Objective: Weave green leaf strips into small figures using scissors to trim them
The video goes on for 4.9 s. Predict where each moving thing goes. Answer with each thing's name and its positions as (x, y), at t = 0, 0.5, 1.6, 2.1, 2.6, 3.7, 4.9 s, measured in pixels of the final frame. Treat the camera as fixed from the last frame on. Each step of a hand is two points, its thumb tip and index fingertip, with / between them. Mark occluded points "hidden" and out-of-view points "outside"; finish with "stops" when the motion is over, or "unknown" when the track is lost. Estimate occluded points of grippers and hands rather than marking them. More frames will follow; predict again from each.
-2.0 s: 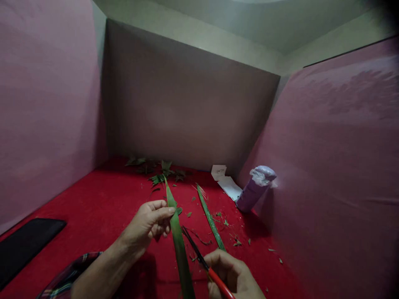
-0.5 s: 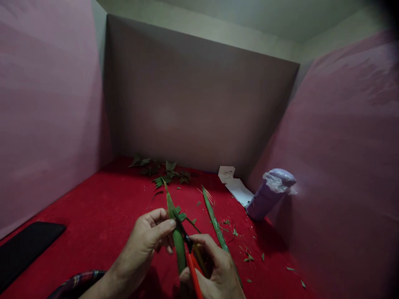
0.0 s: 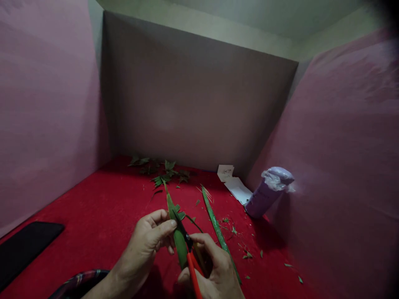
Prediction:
long wide green leaf: (180, 242) (180, 243) (179, 245) (180, 246) (184, 248) (182, 251) (185, 251)
left hand: (180, 222)/(177, 227) (181, 225)/(177, 230) (180, 223)/(176, 230) (180, 225)/(176, 231) (185, 231)/(181, 236) (181, 226)/(178, 231) (187, 233)/(182, 240)
right hand: (178, 271)/(186, 245) (179, 276)/(186, 251) (176, 289)/(187, 250) (178, 281)/(187, 252) (179, 278)/(188, 253) (175, 282)/(188, 254) (178, 275)/(189, 252)

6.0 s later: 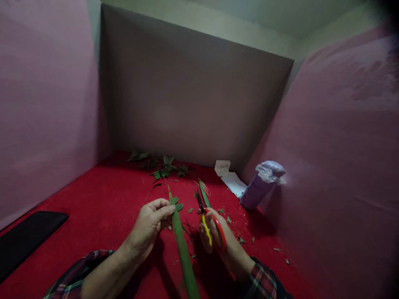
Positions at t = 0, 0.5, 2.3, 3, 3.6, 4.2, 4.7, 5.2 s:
red and yellow scissors: (205, 214) (239, 208) (251, 207) (236, 216) (221, 221) (209, 232) (211, 231) (206, 234)
long wide green leaf: (181, 241) (178, 221) (92, 202) stops
thin green leaf strip: hidden hidden (242, 204) (207, 253) (204, 247) (197, 233) (198, 232) (192, 233)
left hand: (177, 207)/(172, 213) (153, 191)/(151, 193) unknown
right hand: (209, 209)/(200, 215) (257, 203)/(227, 205) (245, 211)/(245, 202) (226, 219)/(227, 218) (211, 229)/(216, 215) (199, 247)/(207, 218) (200, 245)/(207, 220) (198, 246)/(203, 229)

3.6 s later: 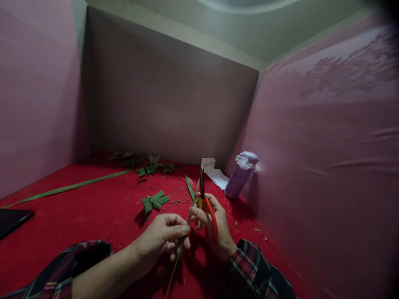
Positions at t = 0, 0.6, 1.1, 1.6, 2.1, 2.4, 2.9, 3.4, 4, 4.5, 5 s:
red and yellow scissors: (203, 200) (193, 210) (194, 209) (190, 214) (191, 212) (191, 212) (190, 214) (191, 213) (190, 216) stops
thin green leaf strip: (188, 224) (181, 213) (181, 211) (176, 212) (173, 213) stops
left hand: (192, 226)/(186, 231) (185, 209)/(180, 215) (183, 206)/(178, 213) (178, 204)/(172, 211) (176, 205)/(170, 212) stops
right hand: (194, 207)/(199, 196) (182, 223)/(191, 200) (183, 220)/(191, 201) (182, 225)/(187, 210) (183, 222)/(188, 208) (183, 222)/(188, 209) (181, 223)/(187, 210) (183, 222)/(188, 209) (182, 227)/(187, 210) stops

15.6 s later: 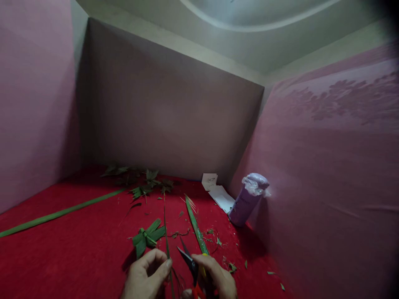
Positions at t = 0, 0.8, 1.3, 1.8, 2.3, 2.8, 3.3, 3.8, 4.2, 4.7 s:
red and yellow scissors: (195, 270) (194, 271) (195, 271) (193, 271) (196, 271) (195, 273) (196, 279) (198, 279) (198, 278) (195, 275)
left hand: (175, 256)/(166, 271) (172, 258)/(164, 271) (174, 258)/(166, 271) (174, 260)/(167, 271) (178, 261)/(169, 271) (177, 262)/(169, 271) (177, 263)/(169, 271) (177, 264)/(168, 270) (178, 264)/(169, 271) (182, 266)/(171, 276)
right hand: (184, 295)/(191, 260) (184, 292)/(194, 260) (185, 298)/(193, 261) (185, 296)/(193, 259) (188, 296)/(195, 262) outside/(194, 264) outside/(195, 266) outside/(197, 267) outside/(196, 266) (187, 296)/(193, 264)

